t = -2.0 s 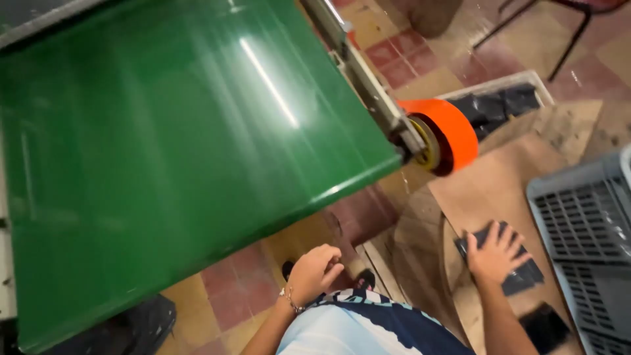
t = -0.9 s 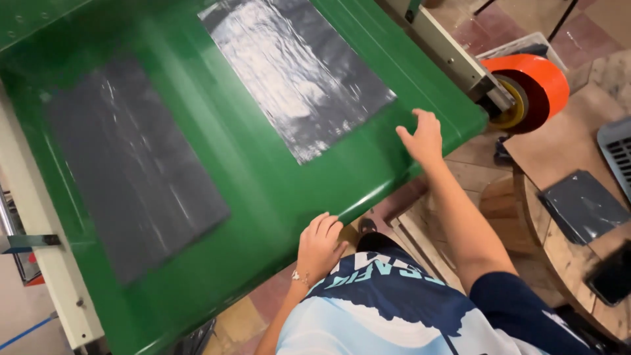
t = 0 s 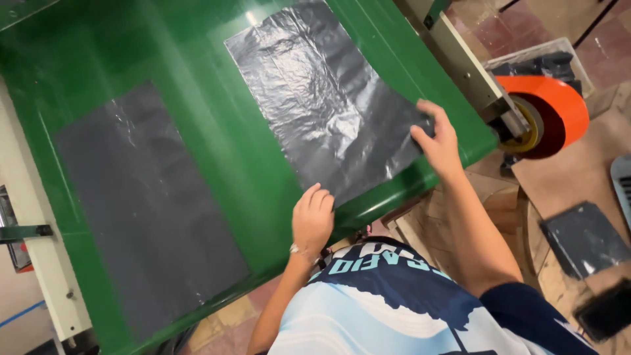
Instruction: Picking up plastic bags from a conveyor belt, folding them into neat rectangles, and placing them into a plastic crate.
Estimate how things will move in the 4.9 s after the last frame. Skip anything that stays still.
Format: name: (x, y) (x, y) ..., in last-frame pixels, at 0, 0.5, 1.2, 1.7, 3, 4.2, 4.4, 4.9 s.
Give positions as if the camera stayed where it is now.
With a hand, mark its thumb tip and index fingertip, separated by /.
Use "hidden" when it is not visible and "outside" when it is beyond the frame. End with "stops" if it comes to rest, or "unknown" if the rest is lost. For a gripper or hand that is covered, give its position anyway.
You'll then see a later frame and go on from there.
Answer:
black plastic bag: (325, 104) (330, 129) (319, 125) (319, 134) (357, 146) stops
black plastic bag: (150, 209) (150, 209) (150, 209) (150, 209) (150, 209) (126, 224) (130, 229) (121, 234)
left hand: (331, 202)/(331, 200) (289, 165)/(281, 160) (259, 106)/(240, 97) (244, 125)/(282, 123) (327, 129)/(343, 162) (253, 285)/(218, 265) (242, 274)/(219, 268) (217, 276)/(214, 270)
right hand: (414, 130)/(419, 106) (395, 124)/(403, 116) (329, 78)/(333, 53) (352, 99)/(348, 96) (353, 184)/(352, 190) (236, 240)/(220, 232) (229, 243)/(215, 230) (238, 258)/(220, 234)

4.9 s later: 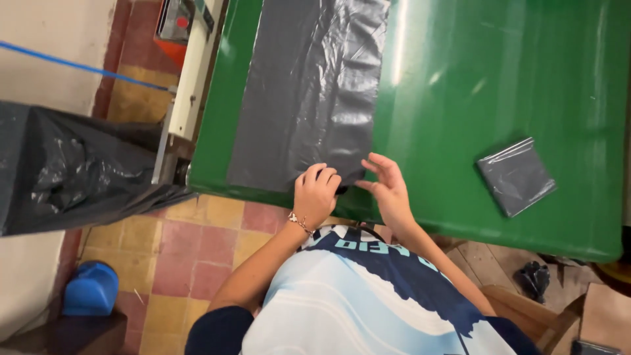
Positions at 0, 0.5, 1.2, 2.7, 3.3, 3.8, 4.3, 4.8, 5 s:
black plastic bag: (311, 89) (316, 78) (333, 97) (317, 110) (331, 107) (353, 129) (352, 136) (489, 171) (499, 173)
left hand: (336, 187)/(336, 180) (245, 168)/(255, 161) (285, 50)/(280, 42) (247, 58)/(262, 67) (297, 139)/(287, 138) (335, 97)/(327, 113) (352, 112)/(345, 105) (496, 148)/(483, 140) (514, 155)/(499, 149)
right hand: (371, 188)/(373, 157) (353, 167)/(345, 168) (397, 95)/(398, 94) (364, 132)/(362, 126) (315, 144)/(308, 125) (364, 151)/(362, 140) (360, 152)/(363, 144) (514, 192)/(550, 188) (530, 193)/(561, 187)

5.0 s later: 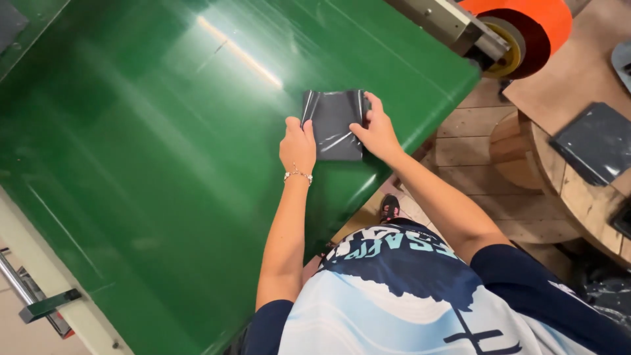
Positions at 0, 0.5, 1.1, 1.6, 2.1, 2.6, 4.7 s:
black plastic bag: (334, 124) (335, 127) (466, 124) (596, 152) (605, 138) (611, 137) hidden
left hand: (309, 122)/(300, 128) (321, 121)/(300, 124) (503, 117)/(495, 96) (465, 180)/(459, 171) (460, 185)/(454, 176) (442, 188)/(437, 186) (293, 287)/(294, 285)
right hand: (352, 127)/(365, 95) (358, 131)/(366, 92) (508, 119)/(522, 102) outside (595, 128)/outside (581, 121)/(612, 99) (318, 162)/(320, 163)

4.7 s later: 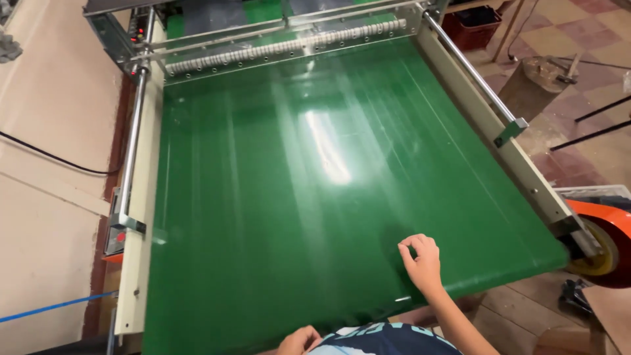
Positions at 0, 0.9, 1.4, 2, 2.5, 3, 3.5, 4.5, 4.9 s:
black plastic bag: hidden (364, 64) (364, 64) (401, 182) (404, 178) (407, 200) (394, 195) (398, 200) (401, 204)
left hand: (315, 345)/(316, 344) (364, 316)/(360, 321) (395, 317)/(388, 307) (416, 315)/(419, 276) (408, 264)/(406, 262) (368, 238)/(364, 233) (355, 162)/(342, 159) (339, 169)/(367, 174) (351, 199)/(348, 192)
right hand: (402, 246)/(402, 249) (458, 254)/(458, 250) (469, 235)/(480, 223) (465, 245)/(494, 239) (484, 217)/(500, 196) (479, 240)/(470, 226) (426, 162)/(430, 159) (435, 177)/(433, 172) (443, 223)/(438, 219)

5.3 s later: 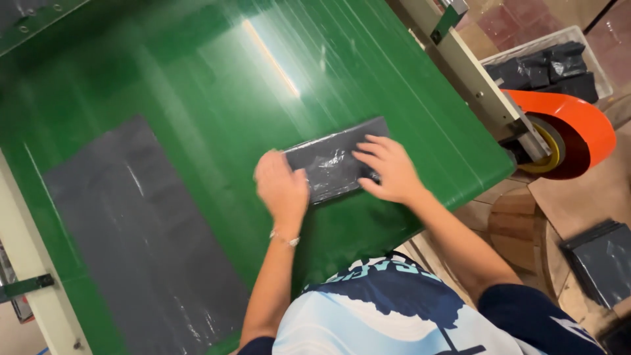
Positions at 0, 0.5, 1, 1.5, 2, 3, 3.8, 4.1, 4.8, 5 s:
black plastic bag: (333, 161) (325, 165) (345, 173) (360, 164) (351, 164) stops
black plastic bag: (143, 242) (143, 242) (143, 242) (143, 242) (143, 242) (152, 240) (192, 241) (198, 235) (191, 250) (187, 262)
left hand: (298, 170)/(281, 152) (311, 208)/(291, 173) (341, 208)/(331, 207) (336, 153)/(322, 158) (269, 294)/(236, 280) (187, 341)/(180, 327) (88, 270)/(85, 266) (88, 246)/(88, 246) (77, 289)/(129, 260) (84, 308)/(118, 283)
right hand: (358, 180)/(355, 158) (351, 154)/(364, 118) (336, 219)/(329, 209) (376, 176)/(373, 169) (284, 272)/(272, 254) (211, 295)/(201, 308) (188, 216)/(190, 213) (174, 186)/(181, 173) (160, 222)/(154, 219) (203, 266)/(195, 274)

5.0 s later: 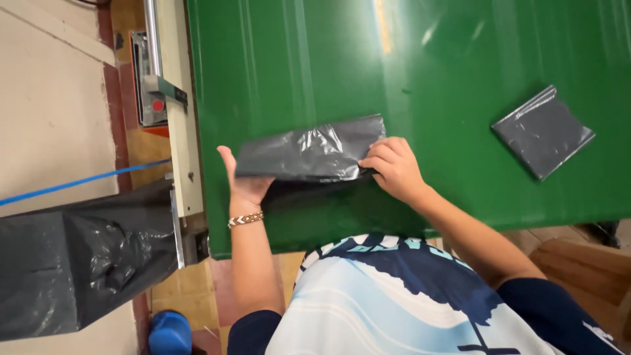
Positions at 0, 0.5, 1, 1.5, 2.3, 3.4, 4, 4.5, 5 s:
black plastic bag: (311, 156) (312, 158) (311, 156) (353, 179) (358, 166) (517, 127) (549, 148) outside outside
left hand: (223, 148)/(260, 142) (291, 209)/(281, 196) (283, 200)/(282, 199) (358, 206)/(347, 208) (354, 160)/(339, 161) (534, 107)/(513, 103) (581, 142)/(589, 127) outside outside
right hand: (371, 162)/(363, 165) (369, 168)/(364, 169) (366, 163)/(365, 166) (350, 224)/(341, 218) (374, 184)/(370, 180) (570, 144)/(592, 128) (610, 166)/outside outside outside

